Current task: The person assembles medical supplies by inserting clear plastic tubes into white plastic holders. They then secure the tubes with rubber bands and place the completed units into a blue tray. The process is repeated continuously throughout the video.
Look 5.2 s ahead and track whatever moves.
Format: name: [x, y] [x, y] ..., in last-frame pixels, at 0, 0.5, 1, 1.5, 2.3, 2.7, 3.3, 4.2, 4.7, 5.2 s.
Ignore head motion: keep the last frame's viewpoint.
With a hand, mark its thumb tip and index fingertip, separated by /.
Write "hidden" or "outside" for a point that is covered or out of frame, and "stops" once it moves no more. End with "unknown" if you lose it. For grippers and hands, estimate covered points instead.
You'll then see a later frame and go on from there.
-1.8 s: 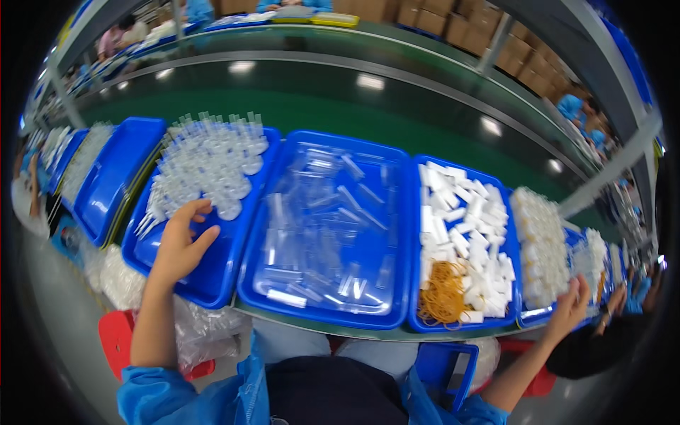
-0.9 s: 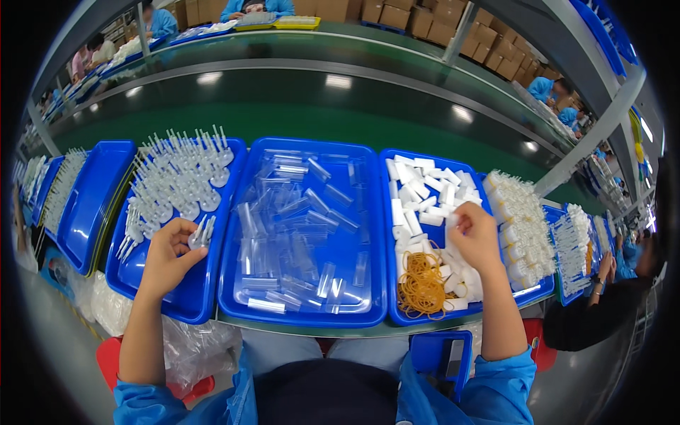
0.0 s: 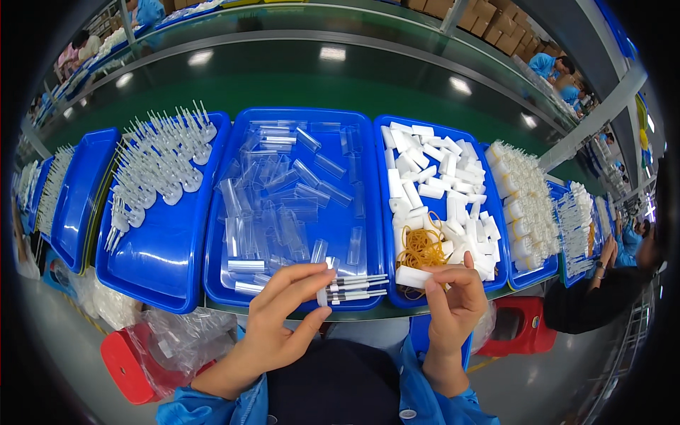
white pronged plastic holder: [340, 290] [340, 298] [340, 297] [351, 309] [330, 296] [326, 292] [331, 298] [328, 296] [325, 290] [321, 286]
white plastic sleeve: [413, 277] [404, 289] [400, 291] [366, 309] [338, 304] [339, 299] [344, 306] [341, 306] [338, 302] [337, 296]
white plastic sleeve: hidden hidden hidden hidden [431, 196] [434, 224] [382, 285] [340, 293] [336, 292] hidden
white plastic sleeve: hidden hidden hidden hidden hidden hidden hidden hidden [410, 188] [430, 215]
left hand: [324, 309]/[331, 272] [328, 318]/[325, 278] [328, 317]/[325, 279] [344, 328]/[346, 290] [316, 317]/[312, 287] [319, 316]/[310, 278] [324, 320]/[317, 286] [322, 316]/[315, 282] [315, 313]/[309, 279] [316, 309]/[306, 266]
right hand: [429, 281]/[433, 280] [419, 292]/[423, 285] [416, 293]/[420, 287] [381, 316]/[381, 303] [433, 201]/[436, 195] [439, 232]/[444, 226] [398, 288]/[392, 275] [367, 303]/[359, 290] [407, 199]/[413, 186] [440, 214]/[443, 191]

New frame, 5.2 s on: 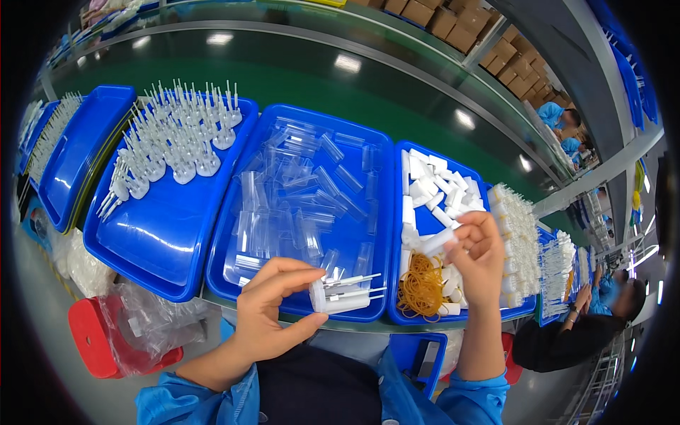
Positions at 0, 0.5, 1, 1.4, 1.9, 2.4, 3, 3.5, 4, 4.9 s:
white pronged plastic holder: [334, 294] [334, 292] [341, 300] [347, 308] [336, 295] [333, 292] [344, 304] [338, 300] [329, 289] [333, 289]
white plastic sleeve: [438, 242] [400, 273] [391, 293] [361, 302] [345, 297] hidden hidden hidden hidden hidden
white plastic sleeve: hidden hidden hidden hidden [444, 221] [426, 272] [372, 296] [354, 296] hidden hidden
white plastic sleeve: hidden hidden hidden hidden hidden hidden hidden hidden [440, 205] [378, 288]
left hand: [323, 315]/[323, 272] [321, 314]/[319, 270] [332, 318]/[332, 278] [339, 324]/[344, 283] [323, 311]/[325, 274] [325, 312]/[322, 268] [338, 327]/[338, 282] [333, 324]/[331, 279] [318, 311]/[320, 276] [321, 312]/[321, 276]
right hand: [447, 243]/[454, 223] [414, 289]/[411, 281] [403, 310]/[399, 298] [377, 319]/[373, 312] [443, 227]/[447, 220] [414, 276]/[427, 272] [376, 310]/[381, 301] [376, 309]/[377, 299] [441, 207]/[441, 202] [389, 292]/[386, 280]

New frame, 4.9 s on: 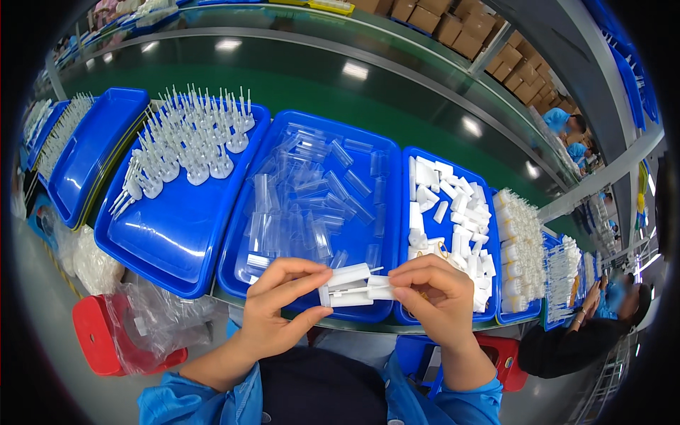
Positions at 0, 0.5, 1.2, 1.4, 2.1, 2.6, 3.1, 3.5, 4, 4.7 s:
white pronged plastic holder: [341, 289] [344, 296] [310, 280] [319, 283] [321, 288] [326, 289] [330, 291] [333, 289] [340, 283] [338, 280]
white plastic sleeve: [385, 288] [351, 295] hidden hidden hidden hidden hidden hidden hidden hidden
clear plastic tube: hidden hidden [371, 247] [373, 256] [381, 289] [373, 296] [372, 292] [376, 280] [376, 264] [352, 266]
left hand: [329, 312]/[330, 276] [334, 318]/[337, 280] [301, 301]/[305, 265] [311, 306]/[315, 271] [315, 309]/[318, 277] [320, 309]/[324, 280] [324, 314]/[336, 287] [333, 314]/[333, 279] [333, 305]/[326, 277] [338, 303]/[329, 274]
right hand: [395, 292]/[393, 280] [366, 308]/[362, 293] [363, 286]/[356, 275] [377, 279]/[370, 268] [401, 286]/[396, 279] [390, 294]/[387, 286] [388, 290]/[387, 282] [377, 284]/[394, 257] [322, 315]/[399, 242] [321, 300]/[370, 258]

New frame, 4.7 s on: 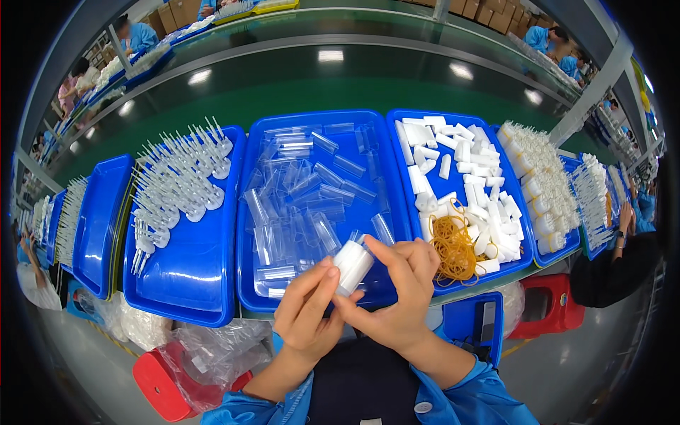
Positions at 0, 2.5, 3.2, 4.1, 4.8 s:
white pronged plastic holder: [350, 270] [335, 280] [355, 269] [305, 265] [329, 282]
clear plastic tube: hidden [381, 273] [371, 250] hidden hidden
left hand: [359, 291]/[337, 267] [342, 300]/[345, 276] [366, 286]/[340, 261] [311, 285]/[295, 249] [340, 307]/[325, 268]
right hand: [339, 294]/[373, 240] [397, 275]/[394, 259] [341, 292]/[382, 232] [368, 264]/[365, 245] [422, 251]/[413, 236]

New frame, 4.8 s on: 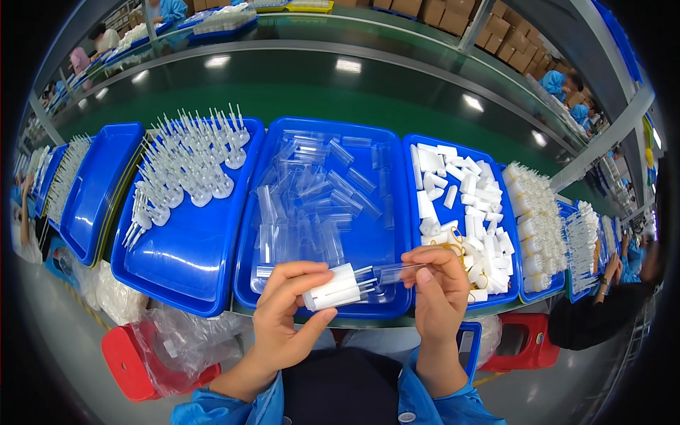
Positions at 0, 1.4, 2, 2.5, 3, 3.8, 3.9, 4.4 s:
white pronged plastic holder: [330, 289] [336, 293] [333, 282] [330, 279] [291, 265] [319, 287] [322, 289] [326, 291]
clear plastic tube: [394, 273] [382, 289] [375, 266] [343, 261] hidden hidden hidden hidden
clear plastic tube: hidden hidden hidden hidden [341, 272] [390, 278] stops
left hand: [336, 315]/[329, 275] [339, 313]/[345, 290] [339, 300]/[335, 270] [340, 296]/[319, 263] [293, 284]/[279, 247] [321, 307]/[314, 269] [326, 310]/[319, 273] [330, 313]/[325, 278]
right hand: [423, 272]/[417, 257] [398, 288]/[399, 274] [358, 286]/[394, 248] [316, 302]/[356, 254] [341, 287]/[344, 274] [393, 294]/[401, 269] [391, 297]/[404, 273] [412, 282]/[414, 265]

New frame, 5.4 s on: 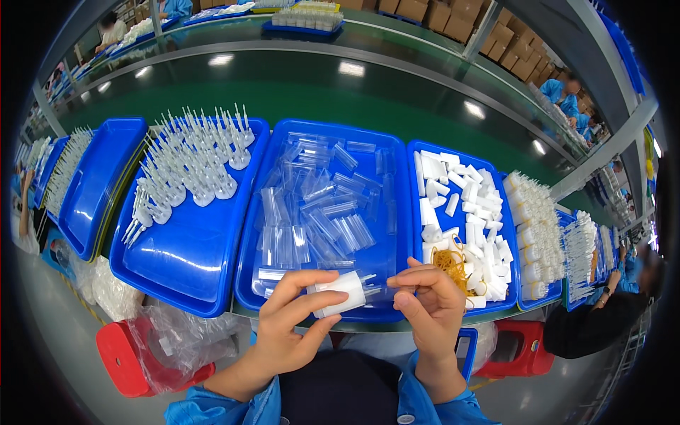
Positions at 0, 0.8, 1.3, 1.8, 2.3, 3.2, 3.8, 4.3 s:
white pronged plastic holder: [336, 294] [334, 290] [333, 289] [338, 286] [345, 283] [287, 256] [315, 279] [339, 291]
clear plastic tube: [382, 293] [376, 291] [379, 290] [379, 272] [358, 268] hidden hidden hidden
clear plastic tube: hidden hidden hidden hidden hidden [361, 232] [384, 256] [403, 264]
left hand: [335, 316]/[341, 298] [333, 310]/[343, 290] [334, 309]/[341, 286] [343, 305]/[333, 269] [348, 300]/[333, 269] [294, 277]/[273, 242] [318, 302]/[312, 270] [338, 312]/[336, 281]
right hand: [394, 297]/[397, 278] [388, 291]/[389, 275] [383, 293]/[387, 275] [366, 291]/[400, 247] [337, 303]/[371, 263] [361, 265]/[366, 244] [392, 268]/[391, 242] [422, 277]/[414, 249]

